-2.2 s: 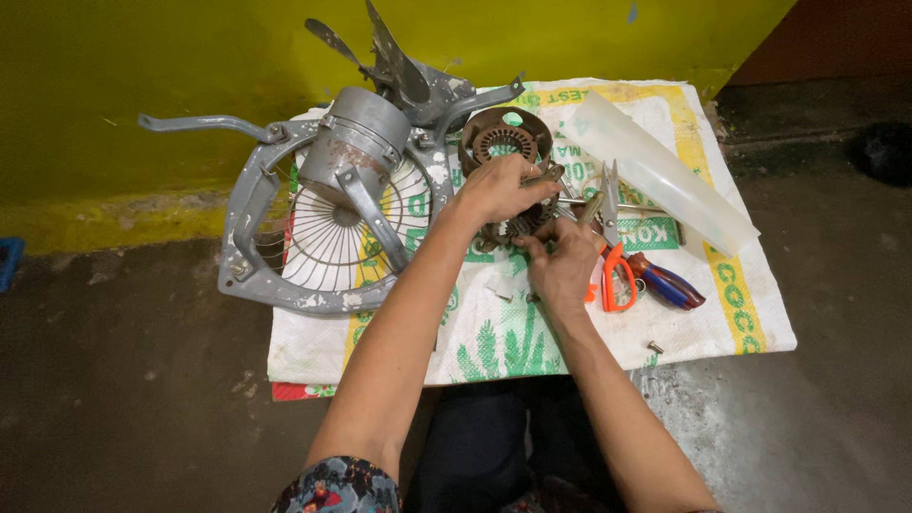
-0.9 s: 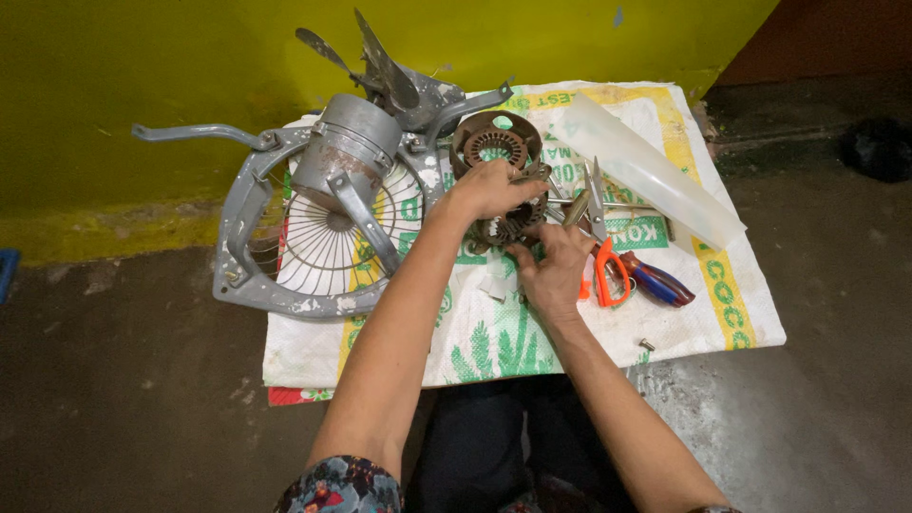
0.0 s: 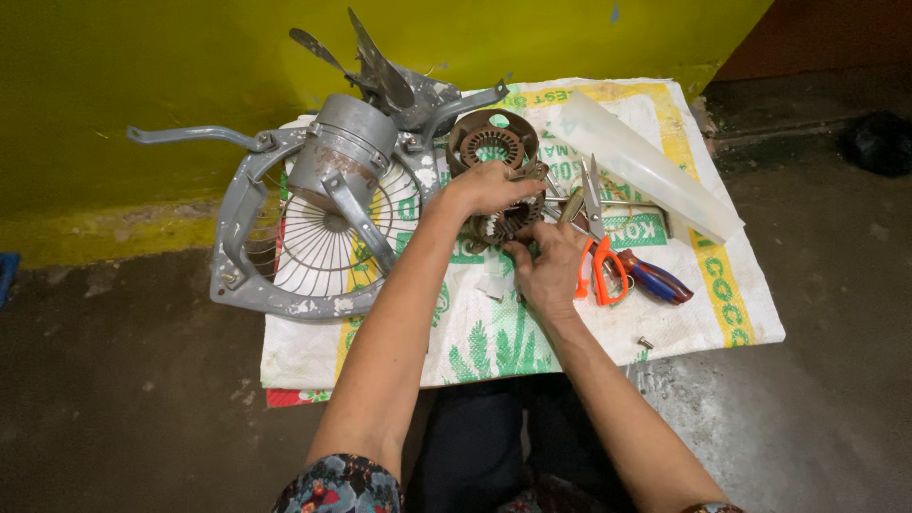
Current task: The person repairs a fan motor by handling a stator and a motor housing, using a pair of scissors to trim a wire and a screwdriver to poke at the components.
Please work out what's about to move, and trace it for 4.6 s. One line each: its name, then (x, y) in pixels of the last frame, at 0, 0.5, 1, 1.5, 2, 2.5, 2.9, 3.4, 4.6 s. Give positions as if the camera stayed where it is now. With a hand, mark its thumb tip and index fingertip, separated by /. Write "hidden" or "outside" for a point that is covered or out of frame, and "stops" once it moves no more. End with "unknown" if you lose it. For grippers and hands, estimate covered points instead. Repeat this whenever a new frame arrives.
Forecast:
orange-handled scissors: (597, 238) (597, 238) (597, 238) (597, 238) (597, 238) (597, 238) (596, 197) (572, 239) (572, 239)
small olive-handled screwdriver: (571, 208) (571, 208) (571, 208) (571, 208) (571, 208) (571, 208) (556, 231) (540, 255) (530, 253)
right hand: (511, 246)/(520, 239) (508, 246)/(515, 241) (514, 246)/(515, 243) (515, 245)/(517, 240) (514, 249)/(526, 236) (542, 244)/(542, 223) (553, 238)/(542, 223) (542, 265)/(541, 254) (535, 257)/(534, 250)

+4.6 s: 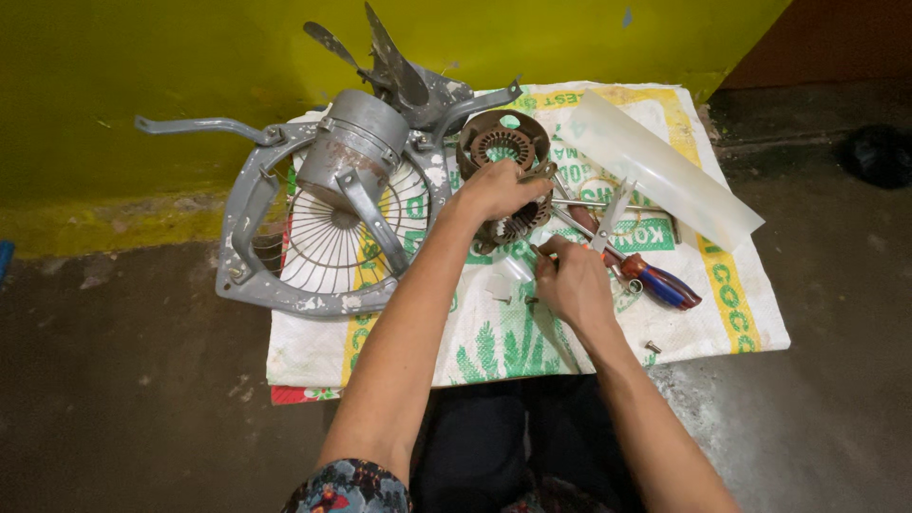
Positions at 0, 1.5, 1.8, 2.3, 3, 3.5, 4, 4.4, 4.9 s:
right hand: (543, 259)/(542, 252) (539, 256)/(532, 267) (534, 256)/(528, 264) (526, 264)/(524, 272) (536, 271)/(539, 269) (531, 261)/(533, 257) (529, 253)/(532, 249) (531, 254)/(535, 249) (559, 251)/(560, 244)

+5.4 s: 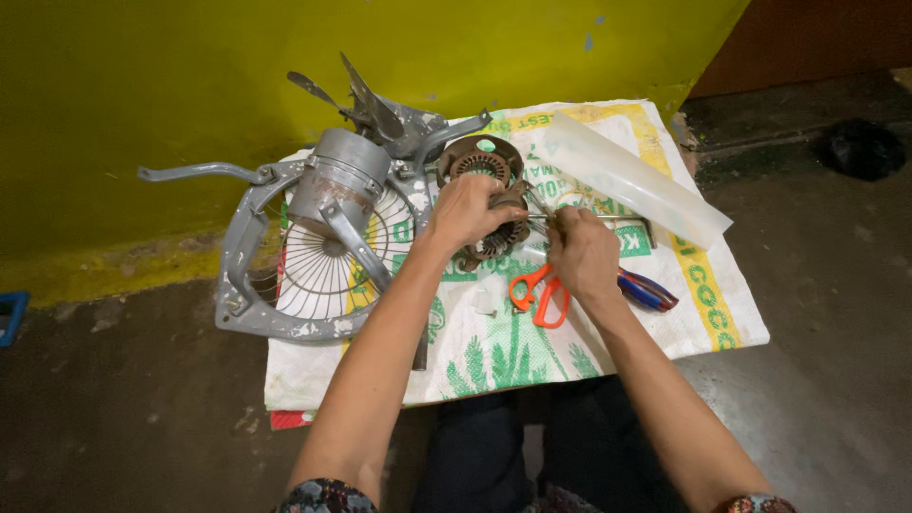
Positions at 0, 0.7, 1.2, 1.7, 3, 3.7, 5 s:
small olive-handled screwdriver: (550, 222) (544, 241) stops
left hand: (526, 215)/(497, 204) (492, 172)/(471, 203) (498, 190)/(487, 192) (500, 188)/(483, 190) (492, 258)/(494, 262) (499, 266)/(499, 263) (499, 277)/(494, 256)
right hand: (552, 230)/(560, 224) (533, 260)/(535, 255) (528, 252)/(533, 241) (526, 250)/(530, 239) (517, 255)/(508, 245) (511, 264)/(509, 249) (525, 247)/(537, 238)

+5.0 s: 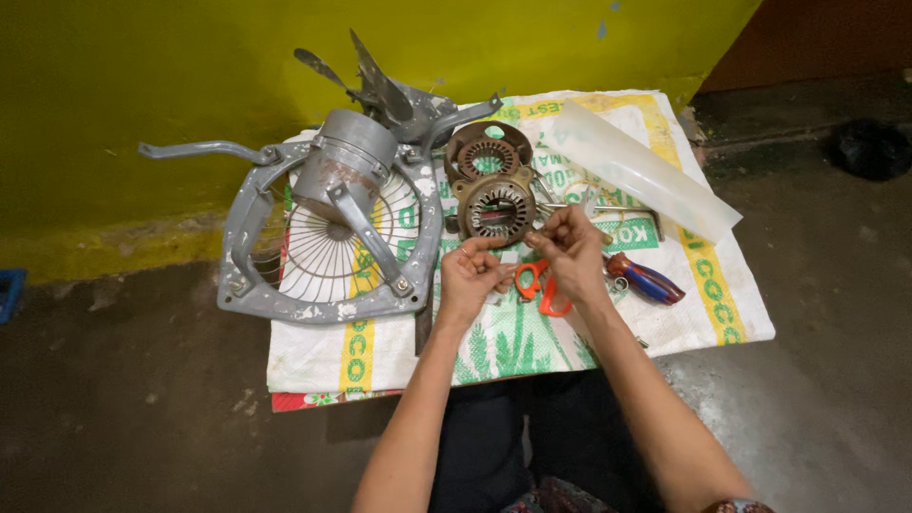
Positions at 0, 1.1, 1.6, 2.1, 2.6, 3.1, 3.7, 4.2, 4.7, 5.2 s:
orange-handled scissors: (544, 274) (554, 271) (555, 273) (544, 265) (543, 266) (547, 261) (555, 261) (560, 261) (580, 253) (559, 262)
small translucent white insulation piece: (507, 255) (497, 254) (497, 250) (510, 238) (506, 216) (515, 217) (523, 215) (529, 212) (523, 219) (505, 215)
left hand: (506, 265)/(501, 243) (504, 258)/(499, 251) (495, 249)/(499, 243) (502, 236)/(505, 233) (497, 222)/(499, 215) (511, 217)/(513, 208) (518, 213)/(521, 205) (525, 209)/(527, 202) (525, 210)/(526, 196) (515, 224)/(508, 206)
right hand: (534, 235)/(547, 227) (547, 282)/(567, 266) (591, 299)/(579, 282) (550, 322)/(556, 264) (537, 328)/(552, 268) (541, 323)/(556, 265) (550, 315)/(562, 264) (556, 311)/(566, 263) (564, 299)/(582, 260) (556, 309)/(566, 267)

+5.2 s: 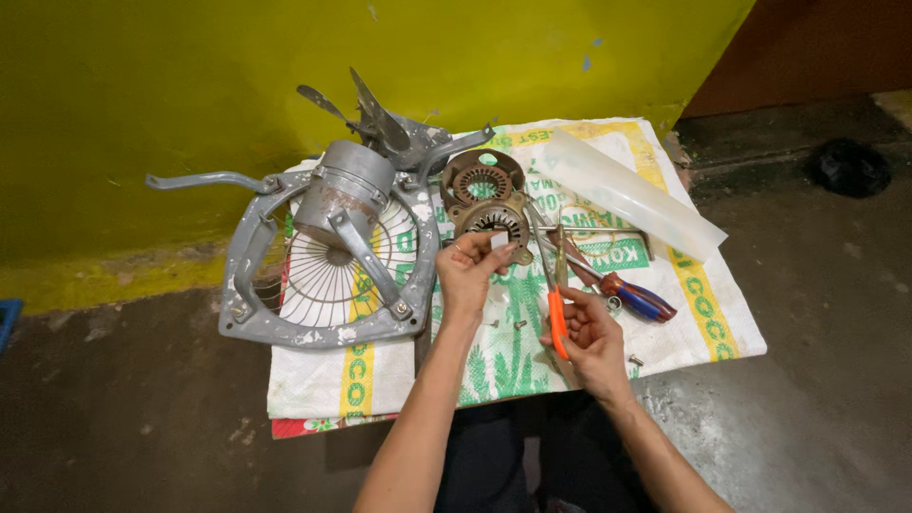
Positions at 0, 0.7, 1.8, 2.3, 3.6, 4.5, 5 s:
orange-handled scissors: (551, 285) (540, 289) (541, 286) (544, 287) (563, 279) (554, 261) (554, 261)
small translucent white insulation piece: (499, 241) (505, 242) (512, 242) (514, 239) (516, 241) (507, 278) (507, 275)
left hand: (509, 249)/(501, 232) (501, 244)/(505, 239) (506, 241)/(507, 231) (510, 239)/(513, 230) (512, 237)/(513, 228) (501, 277)/(499, 269) (505, 272)/(503, 270)
right hand: (551, 331)/(559, 290) (540, 349)/(550, 295) (543, 343)/(551, 291) (545, 340)/(553, 290) (561, 325)/(571, 290) (530, 285)/(530, 270) (507, 284)/(506, 282)

